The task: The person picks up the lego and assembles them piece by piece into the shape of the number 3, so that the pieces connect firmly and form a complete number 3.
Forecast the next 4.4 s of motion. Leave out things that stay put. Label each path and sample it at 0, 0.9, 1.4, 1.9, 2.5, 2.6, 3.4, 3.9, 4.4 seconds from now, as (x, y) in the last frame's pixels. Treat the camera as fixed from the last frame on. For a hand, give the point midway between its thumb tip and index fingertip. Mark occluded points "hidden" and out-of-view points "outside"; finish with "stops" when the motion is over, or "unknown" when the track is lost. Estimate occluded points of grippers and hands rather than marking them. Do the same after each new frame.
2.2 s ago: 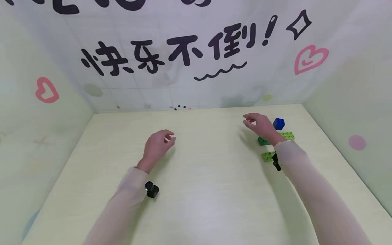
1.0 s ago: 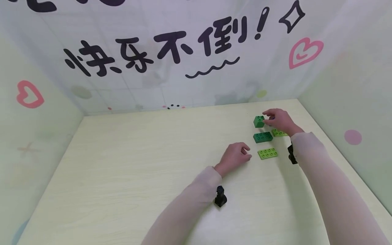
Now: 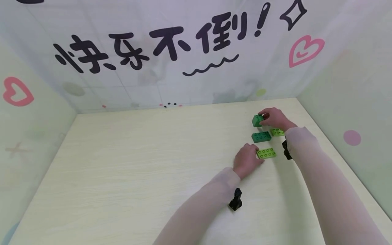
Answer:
small green square brick: (257, 121) (257, 122) (260, 123) (264, 130) (268, 141) (269, 143) (273, 148) stops
right hand: (253, 118) (253, 120) (257, 122) (261, 128) (265, 140) (265, 142) (270, 148) stops

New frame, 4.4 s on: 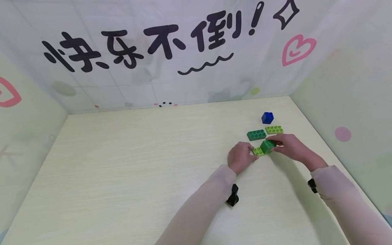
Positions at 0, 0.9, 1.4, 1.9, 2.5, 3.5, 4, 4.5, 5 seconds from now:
right hand: (264, 145) (264, 145) (264, 145) (267, 138) (261, 131) (255, 133) stops

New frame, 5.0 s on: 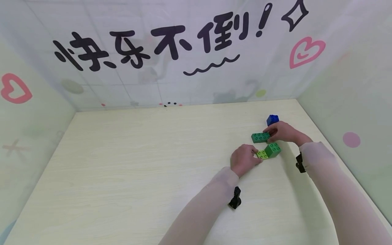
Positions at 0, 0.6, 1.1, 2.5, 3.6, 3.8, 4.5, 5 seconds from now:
long dark green brick: (261, 137) (261, 135) (264, 134) (270, 138) (273, 143) stops
right hand: (259, 137) (260, 135) (263, 134) (270, 139) (274, 143) stops

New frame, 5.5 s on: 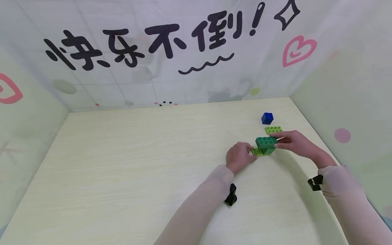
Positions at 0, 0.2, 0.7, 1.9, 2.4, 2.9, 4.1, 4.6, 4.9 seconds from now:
right hand: (267, 141) (266, 141) (267, 142) (267, 142) (267, 142) (267, 142) (271, 123) (268, 114) (268, 112)

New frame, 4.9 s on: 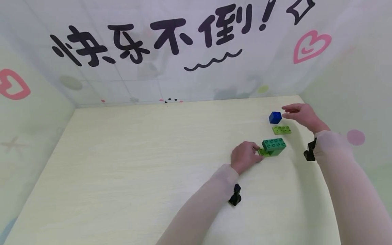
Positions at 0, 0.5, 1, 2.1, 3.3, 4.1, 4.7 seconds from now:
blue square brick: (275, 118) (275, 118) (274, 117) (276, 116) (276, 115) (277, 121) (281, 129)
right hand: (276, 111) (273, 114) (272, 115) (272, 113) (271, 113) (274, 119) (278, 127)

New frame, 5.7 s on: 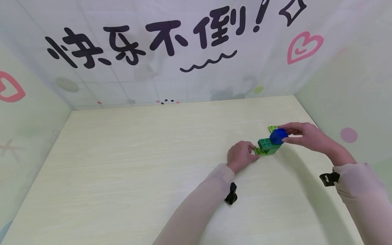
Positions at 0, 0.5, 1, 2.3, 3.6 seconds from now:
right hand: (275, 134) (276, 135) (274, 135) (274, 134) (278, 125)

